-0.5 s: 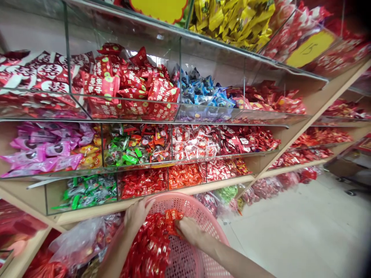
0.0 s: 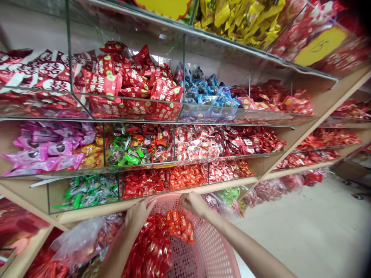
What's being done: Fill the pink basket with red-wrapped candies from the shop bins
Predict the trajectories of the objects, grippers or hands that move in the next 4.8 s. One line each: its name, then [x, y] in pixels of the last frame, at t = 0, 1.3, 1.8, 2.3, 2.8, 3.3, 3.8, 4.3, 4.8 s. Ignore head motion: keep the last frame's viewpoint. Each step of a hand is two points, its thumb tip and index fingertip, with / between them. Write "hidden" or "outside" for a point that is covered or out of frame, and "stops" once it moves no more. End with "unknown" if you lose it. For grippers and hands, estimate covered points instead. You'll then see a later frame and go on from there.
pink plastic basket: [179, 246] [178, 247] [178, 250] [177, 250] [177, 251] [177, 253] [176, 249] stops
orange-red wrapped candy: hidden [181, 182] [183, 193] [190, 231] [187, 233] [185, 236] hidden hidden hidden
right hand: [185, 203]/[182, 206] [184, 185]/[181, 187] [189, 193]/[190, 197] [190, 225]/[193, 228] [186, 224]/[186, 226] [188, 241]/[188, 240] [181, 239]/[181, 240] [177, 181]/[175, 179] [183, 177]/[182, 181]

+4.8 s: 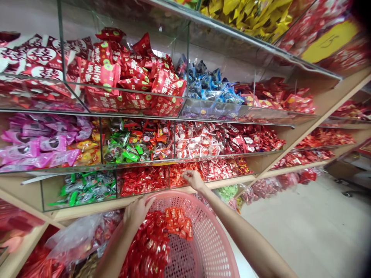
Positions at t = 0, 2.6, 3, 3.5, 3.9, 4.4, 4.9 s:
pink plastic basket: [176, 244] [176, 239] [173, 233] [175, 234] [175, 240] [174, 243] [174, 244]
orange-red wrapped candy: [183, 178] [191, 215] hidden hidden hidden hidden hidden
orange-red wrapped candy: hidden hidden hidden [182, 174] [184, 176] [174, 201] [167, 204]
right hand: [182, 175]/[182, 179] [196, 219]/[192, 222] [185, 177]/[181, 176] [182, 176]/[180, 177] [185, 175]/[184, 177] [177, 206]/[174, 206] [170, 202]/[166, 202]

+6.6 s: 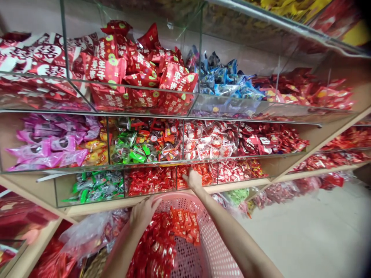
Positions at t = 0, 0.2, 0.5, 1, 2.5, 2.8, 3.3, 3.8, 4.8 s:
pink plastic basket: [181, 246] [183, 248] [182, 251] [180, 250] [181, 252] [180, 254] [180, 252] [181, 251] [181, 249]
orange-red wrapped candy: [187, 173] [190, 174] [187, 208] [179, 210] hidden hidden hidden hidden hidden
right hand: [184, 174]/[189, 172] [187, 176]/[191, 174] [186, 209]/[189, 206] [179, 213]/[182, 211] [178, 223]/[175, 217] [178, 225]/[176, 217] [175, 224]/[176, 216] [172, 226]/[177, 215] [178, 214]/[182, 210]

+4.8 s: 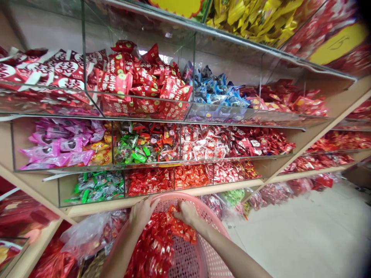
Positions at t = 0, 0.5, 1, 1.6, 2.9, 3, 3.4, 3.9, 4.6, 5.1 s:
orange-red wrapped candy: hidden hidden hidden hidden [198, 178] [198, 179] [204, 191] [183, 211] [178, 212] hidden
right hand: [176, 213]/[180, 210] [173, 209]/[177, 210] [185, 229]/[178, 229] [190, 197]/[187, 198] [196, 181]/[199, 176] [197, 180]/[199, 177] [203, 194]/[204, 190] [184, 216]/[184, 204] [179, 215]/[180, 203] [182, 213]/[185, 207]

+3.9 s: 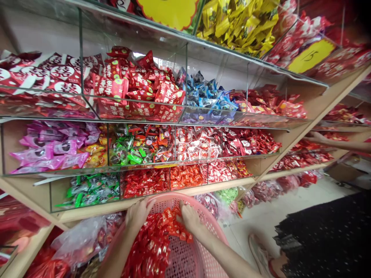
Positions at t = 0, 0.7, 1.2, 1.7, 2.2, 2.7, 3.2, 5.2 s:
pink plastic basket: [173, 246] [173, 245] [173, 248] [173, 246] [173, 244] [171, 239] [171, 234] [174, 238]
right hand: [180, 216]/[180, 205] [175, 215]/[176, 204] [178, 213]/[181, 207] [177, 221]/[176, 227] [176, 224]/[174, 229] [198, 190]/[197, 196] [197, 189]/[197, 196] [186, 180]/[190, 179]

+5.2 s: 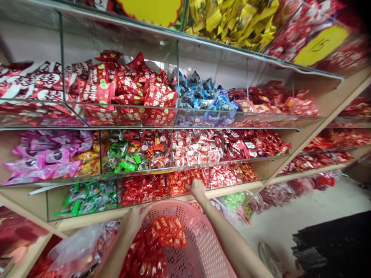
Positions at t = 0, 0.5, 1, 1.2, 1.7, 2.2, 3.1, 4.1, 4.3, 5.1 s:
pink plastic basket: [173, 250] [172, 257] [169, 256] [170, 257] [171, 253] [168, 244] [168, 243] [168, 257] [169, 258] [167, 254]
orange-red wrapped candy: [190, 183] [195, 194] [175, 224] [173, 224] hidden hidden hidden hidden hidden hidden
orange-red wrapped candy: hidden hidden hidden hidden hidden hidden [195, 180] [183, 231] [184, 231] [180, 234]
right hand: [186, 185]/[191, 184] [190, 195]/[195, 197] [174, 225]/[177, 218] [172, 225]/[175, 217] [170, 226]/[175, 217] [199, 182]/[197, 181] [193, 180]/[196, 180] [180, 236]/[183, 235] [180, 236]/[182, 236] [178, 244]/[182, 240]

